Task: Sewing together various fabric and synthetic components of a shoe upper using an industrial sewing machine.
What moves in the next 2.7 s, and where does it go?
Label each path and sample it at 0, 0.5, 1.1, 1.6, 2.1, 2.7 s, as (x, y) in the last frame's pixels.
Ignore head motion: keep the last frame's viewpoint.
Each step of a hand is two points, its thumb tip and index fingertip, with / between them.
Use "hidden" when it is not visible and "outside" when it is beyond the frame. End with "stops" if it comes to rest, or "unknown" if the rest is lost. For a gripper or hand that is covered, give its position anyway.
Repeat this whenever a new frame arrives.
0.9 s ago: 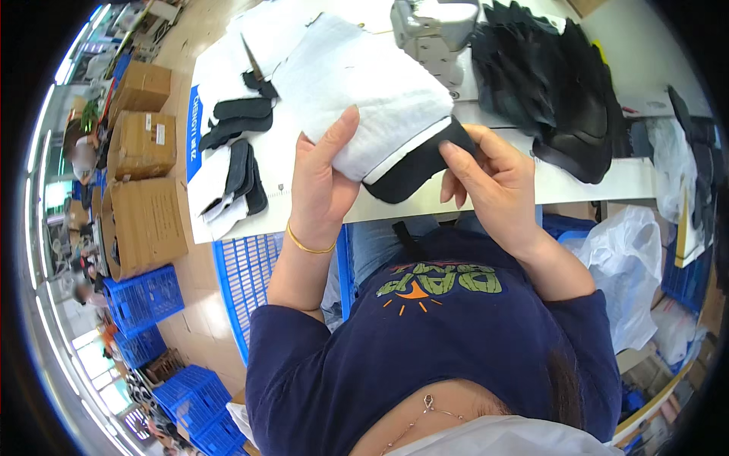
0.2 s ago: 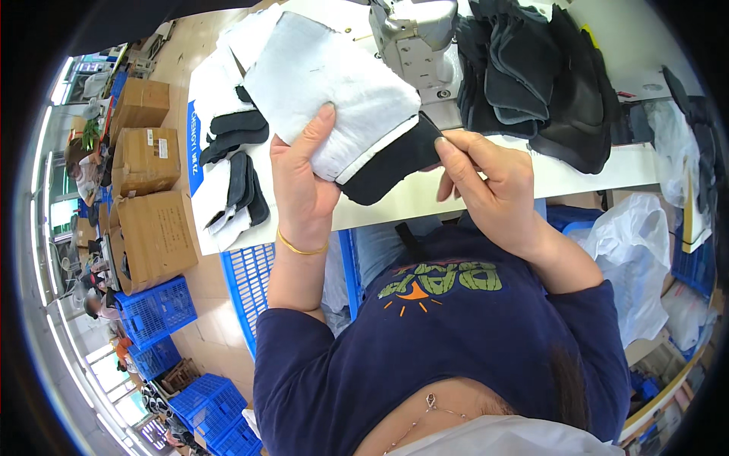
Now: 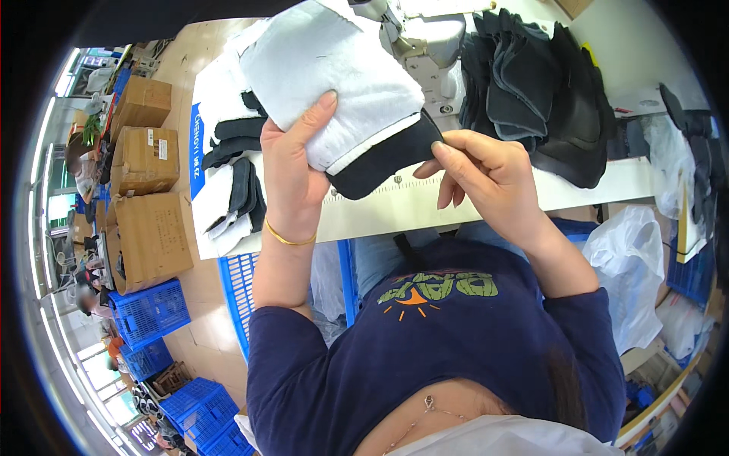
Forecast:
white fabric shoe upper with black trim: (344, 97) (343, 45) (345, 40) (345, 30) stops
left hand: (328, 99)/(320, 78) (321, 19)/(326, 15) (325, 8)/(332, 9) (355, 38)/(319, 7) (371, 75)/(397, 44) (368, 77)/(395, 46)
right hand: (444, 148)/(428, 148) (420, 57)/(408, 86) (420, 49)/(404, 80) (413, 53)/(404, 85) (399, 80)/(383, 68) (387, 98)/(370, 70)

